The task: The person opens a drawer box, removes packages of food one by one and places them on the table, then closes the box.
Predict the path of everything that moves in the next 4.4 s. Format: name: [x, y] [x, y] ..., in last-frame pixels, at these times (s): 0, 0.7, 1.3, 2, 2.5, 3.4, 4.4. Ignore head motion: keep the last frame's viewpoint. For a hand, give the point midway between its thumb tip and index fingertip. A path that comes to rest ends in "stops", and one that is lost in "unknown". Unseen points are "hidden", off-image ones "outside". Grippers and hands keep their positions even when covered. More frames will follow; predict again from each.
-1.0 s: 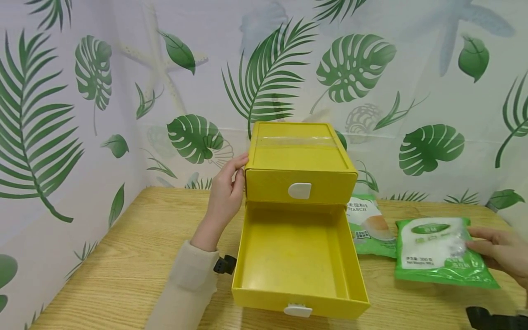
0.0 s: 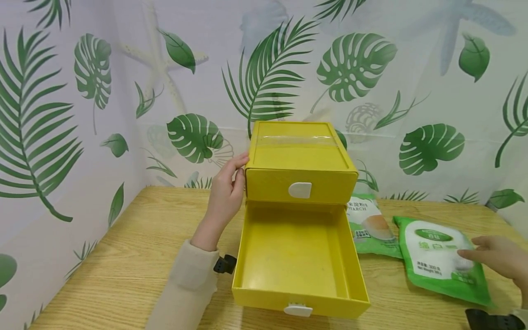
green and white sugar bag: [439, 258] [437, 255] [431, 245] [426, 237] [424, 236] [421, 230] [418, 223]
right hand: [454, 239] [418, 252] [415, 250] [414, 246] [420, 253] [418, 248] [414, 241]

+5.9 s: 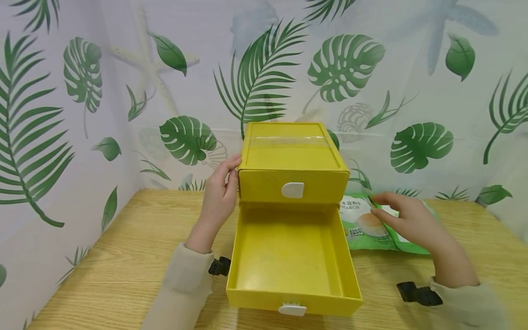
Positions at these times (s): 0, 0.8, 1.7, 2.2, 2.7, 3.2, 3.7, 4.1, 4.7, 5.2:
yellow drawer with white handle: [291, 259] [291, 259] [291, 259] [291, 259] [291, 259] [291, 259] [291, 259] [293, 253] [293, 242] [293, 236]
right hand: [369, 202] [356, 200] [333, 232] [318, 263] [301, 295] [293, 309] [293, 306] [294, 293] [295, 265] [294, 253]

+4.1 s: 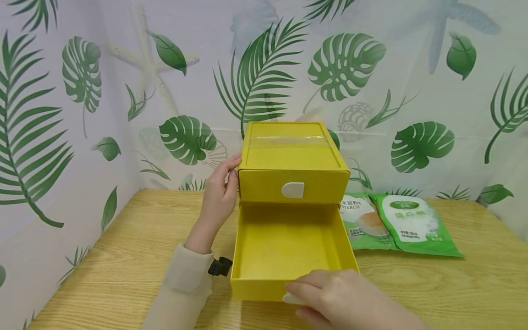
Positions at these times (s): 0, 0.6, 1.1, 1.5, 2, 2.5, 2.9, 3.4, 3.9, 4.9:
yellow drawer with white handle: [293, 253] [294, 242] [293, 236] [292, 233] [292, 228] [291, 224] [291, 222] [290, 220] [290, 218] [290, 216]
right hand: [294, 294] [296, 266] [295, 254] [295, 247] [295, 238] [293, 230] [292, 228] [291, 226] [291, 223] [293, 221]

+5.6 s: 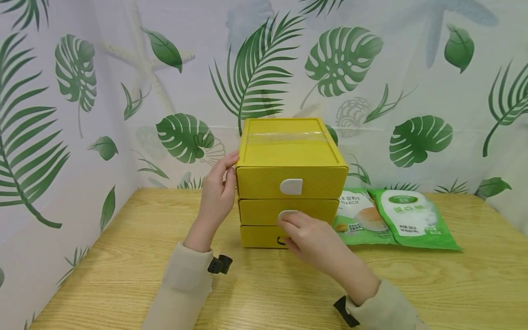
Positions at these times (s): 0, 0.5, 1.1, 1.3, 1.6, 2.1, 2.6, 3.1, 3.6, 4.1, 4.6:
yellow drawer with black loop pull: [285, 237] [285, 237] [285, 237] [285, 237] [285, 236] [285, 238] [286, 242] [287, 247] [287, 253] [288, 258] [289, 264]
right hand: [288, 227] [289, 238] [290, 246] [291, 247] [291, 249] [291, 253] [296, 261] [298, 272] [304, 286] [305, 301] [306, 318]

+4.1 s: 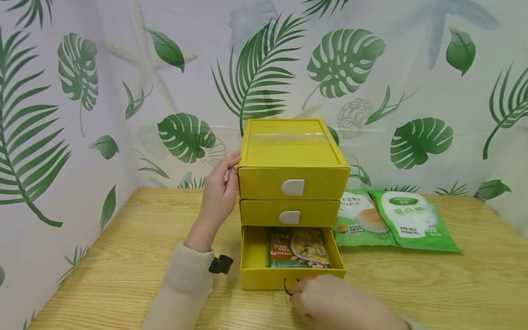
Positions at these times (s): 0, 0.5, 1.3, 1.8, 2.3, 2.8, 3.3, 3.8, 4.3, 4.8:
yellow drawer with black loop pull: [290, 258] [291, 264] [292, 273] stops
green and orange soup mix packet: [299, 248] [299, 248] [299, 248] [299, 248] [299, 248] [299, 248] [299, 248] [299, 248] [292, 276] [283, 276]
right hand: [306, 302] [307, 319] outside unknown

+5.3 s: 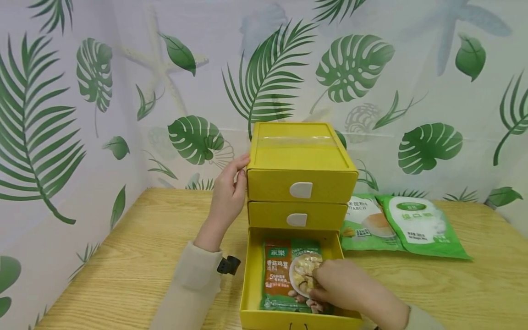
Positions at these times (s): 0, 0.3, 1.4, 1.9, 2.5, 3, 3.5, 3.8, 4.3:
green and orange soup mix packet: [294, 276] [293, 276] [281, 275] [279, 272] [278, 269] [277, 268] [281, 268] [288, 268] [298, 263]
right hand: [318, 282] [317, 285] [309, 282] [307, 263] [312, 243] [302, 252] [305, 249] [313, 245] [321, 242]

